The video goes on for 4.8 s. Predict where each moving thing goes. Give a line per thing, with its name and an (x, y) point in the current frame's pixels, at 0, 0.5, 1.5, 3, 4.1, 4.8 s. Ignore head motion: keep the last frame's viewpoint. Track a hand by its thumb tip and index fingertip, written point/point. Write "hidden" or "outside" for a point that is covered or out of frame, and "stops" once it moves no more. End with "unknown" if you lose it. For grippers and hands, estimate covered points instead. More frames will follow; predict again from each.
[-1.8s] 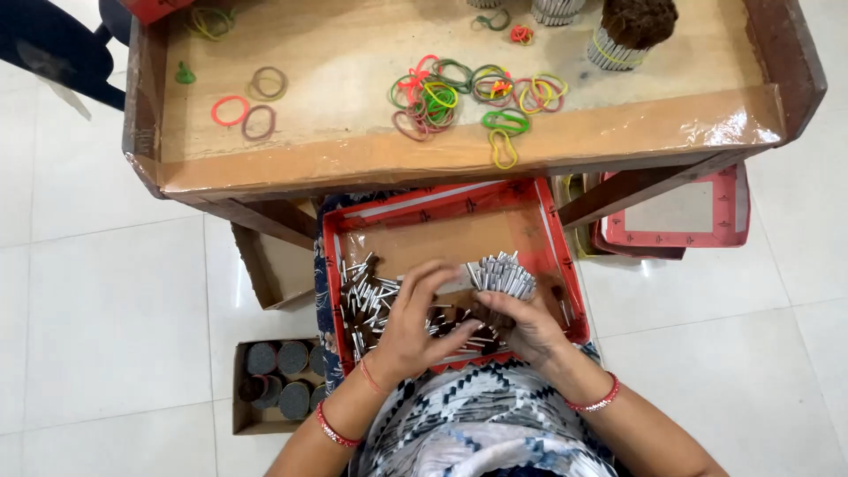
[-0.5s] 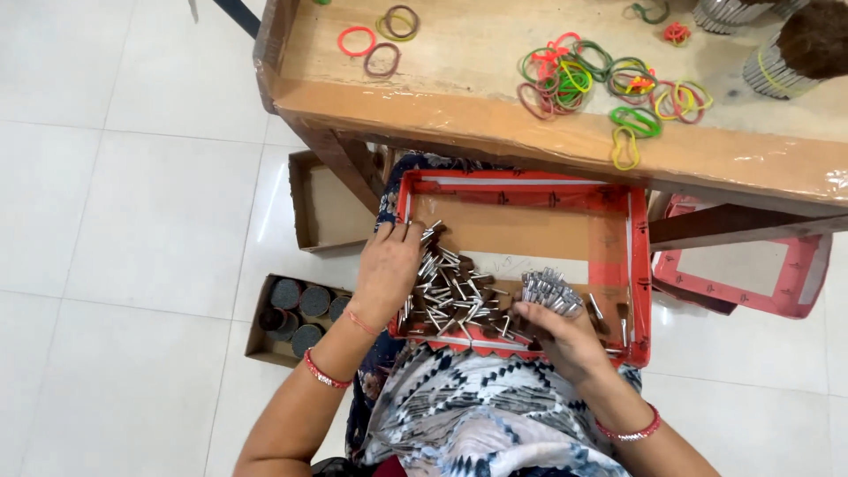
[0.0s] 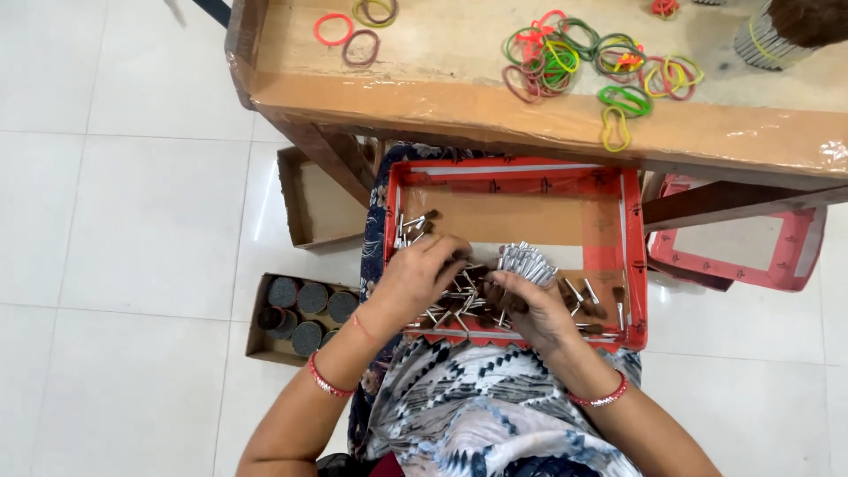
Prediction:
large bundle of brush heads: (523, 270) (525, 280) (532, 276) (525, 288) (529, 294) (526, 298)
left hand: (461, 265)/(463, 249) (478, 273)/(486, 257) (496, 271)/(492, 256) (525, 338)/(552, 246) (524, 331)/(563, 268) (519, 334)/(552, 281)
right hand: (503, 277)/(503, 262) (510, 284)/(508, 273) (507, 290)/(511, 265) (501, 301)/(498, 269) stops

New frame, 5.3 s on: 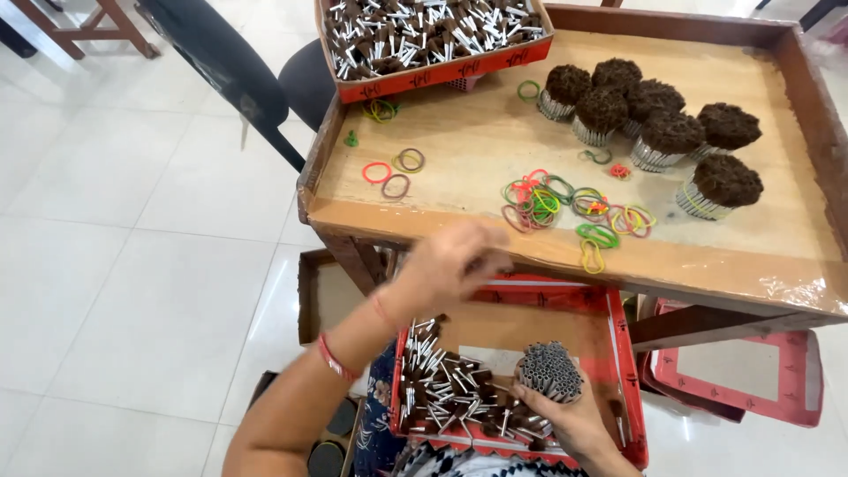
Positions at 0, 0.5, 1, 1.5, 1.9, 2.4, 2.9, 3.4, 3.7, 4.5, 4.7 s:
large bundle of brush heads: (549, 372) (581, 340) (587, 318) (574, 365) (578, 383) (520, 392) (514, 398) (538, 387) (521, 358) (537, 365) (537, 384)
brown rubber band: (411, 159) (417, 139) hidden hidden hidden hidden hidden hidden hidden hidden hidden
left hand: (502, 269)/(501, 245) (436, 144)/(433, 130) (463, 298)/(471, 294) (460, 357)/(464, 349) (447, 408)/(447, 393) (448, 393)/(453, 377) (468, 387)/(470, 371) (471, 392)/(485, 365) (521, 413)/(505, 327) (515, 403)/(525, 321) (544, 442)/(568, 352)
right hand: (524, 391)/(529, 354) (545, 352)/(562, 314) (550, 346)/(558, 289) (545, 379)/(552, 348) (546, 403)/(556, 364) (493, 416)/(502, 376) (487, 427)/(498, 381) (511, 415)/(513, 369) (506, 371)/(524, 331) (508, 389)/(522, 352) (508, 402)/(521, 352)

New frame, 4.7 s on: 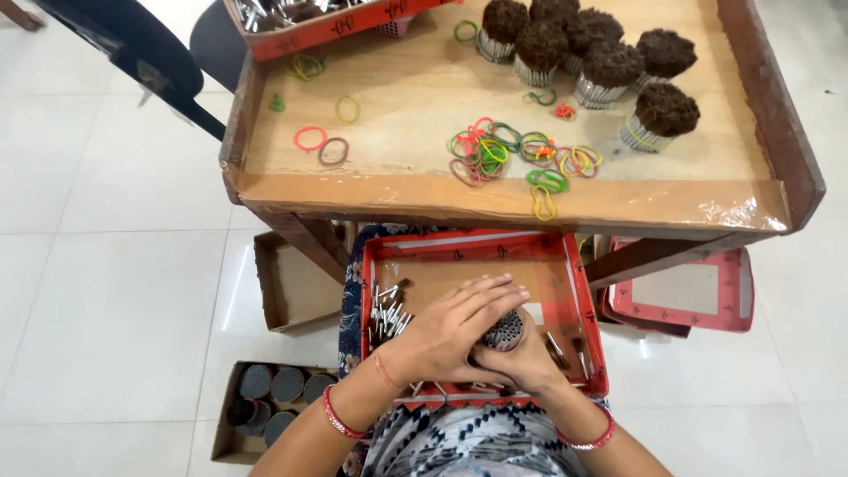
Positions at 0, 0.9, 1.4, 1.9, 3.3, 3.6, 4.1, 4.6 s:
large bundle of brush heads: (500, 330) (416, 141) (427, 128) (434, 127) (462, 126) (465, 120) (441, 115) (439, 124)
left hand: (511, 385)/(527, 294) (423, 166)/(396, 119) (469, 111)/(448, 63) (465, 149)/(429, 109) (486, 144)/(481, 105) (492, 120)/(486, 83) (463, 133)/(463, 85) (464, 138)/(464, 100)
right hand: (475, 350)/(483, 299) (398, 103)/(444, 122) (463, 160)/(482, 143) (532, 131)/(544, 117) (597, 101)/(592, 83) (622, 93)/(624, 63) (639, 105)/(635, 91) (568, 247)/(556, 235)

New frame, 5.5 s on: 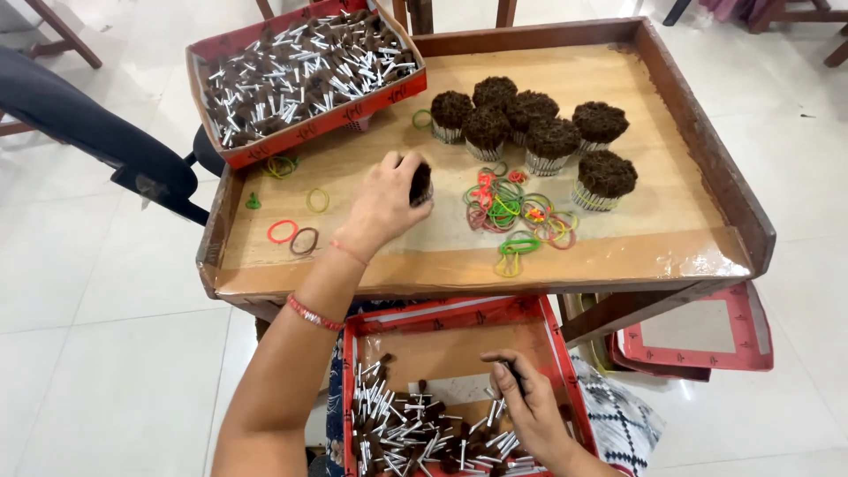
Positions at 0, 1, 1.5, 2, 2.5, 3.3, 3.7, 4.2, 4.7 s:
large bundle of brush heads: (419, 184) (392, 214) stops
clump of multicolored rubber bands: (501, 203) (458, 224) (310, 217) (307, 246) stops
yellow and pink rubber bands: (562, 231) (562, 231) (530, 224) (358, 250) (375, 255) stops
small bunch of brush heads: hidden hidden hidden hidden (471, 417) (433, 426) (426, 423) (456, 424) (458, 426)
left hand: (429, 202)/(420, 167) (462, 235)/(458, 222) (279, 200)/(283, 192) (287, 274)/(287, 254) (376, 397)/(374, 370) (406, 462)/(403, 445) (408, 421)/(411, 406) (350, 445)/(347, 424) (368, 432)/(367, 418)
right hand: (496, 369)/(484, 360) (580, 319)/(567, 309) (531, 216)/(531, 217) (348, 218)/(342, 217) (468, 414)/(452, 423) (440, 410)/(424, 415) (435, 419)/(421, 422) (451, 421)/(442, 438) (453, 425)/(442, 438)

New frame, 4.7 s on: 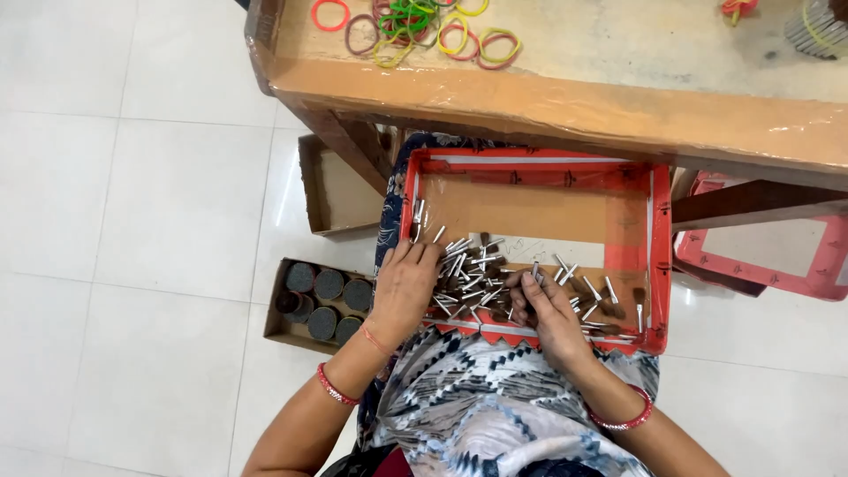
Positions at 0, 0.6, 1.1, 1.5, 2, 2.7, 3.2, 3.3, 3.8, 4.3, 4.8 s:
small bunch of brush heads: (533, 278) (513, 263) (514, 265) (532, 270) (540, 272) (526, 267) (519, 272) (524, 273) (531, 275) (526, 270) (527, 284)
left hand: (438, 267)/(438, 254) (491, 282)/(489, 269) (500, 260)/(501, 246) (425, 229)/(421, 211) (421, 233)/(420, 217) (475, 263)/(478, 246) (460, 237)/(457, 223) (468, 247)/(469, 230) (439, 273)/(440, 255) (466, 275)/(464, 256) (485, 282)/(487, 268)
right hand: (529, 277)/(512, 286) (513, 268)/(496, 257) (518, 263)/(493, 259) (519, 272)/(514, 282) (532, 267)/(519, 275) (523, 264)/(508, 263) (514, 272)/(499, 277) (516, 272)/(503, 275) (527, 273)/(513, 273) (523, 267)/(507, 268) (520, 280)/(503, 283)

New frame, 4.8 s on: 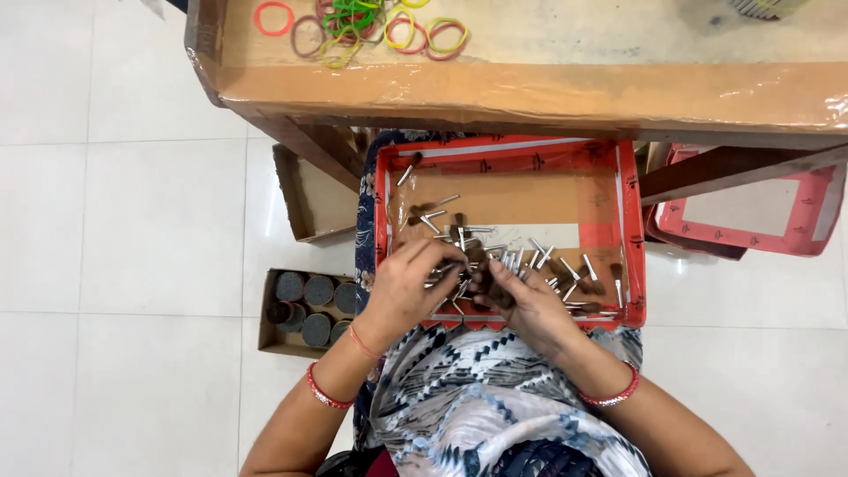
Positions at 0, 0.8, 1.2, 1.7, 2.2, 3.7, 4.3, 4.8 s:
small bunch of brush heads: (504, 269) (494, 264) (518, 257) (501, 257) (517, 258) (514, 247) (546, 246) (514, 264)
left hand: (457, 271)/(458, 256) (471, 259)/(479, 240) (416, 217)/(419, 197) (471, 270)/(473, 248) (455, 243)/(455, 231) (475, 220)/(474, 207) (466, 254)/(469, 238) (487, 269)/(494, 255)
right hand: (496, 265)/(481, 270) (487, 264)/(470, 270) (505, 256)/(498, 272) (491, 255)/(485, 263) (505, 261)/(496, 259) (505, 247)/(496, 251) (533, 237)/(526, 242) (513, 258)/(498, 261)

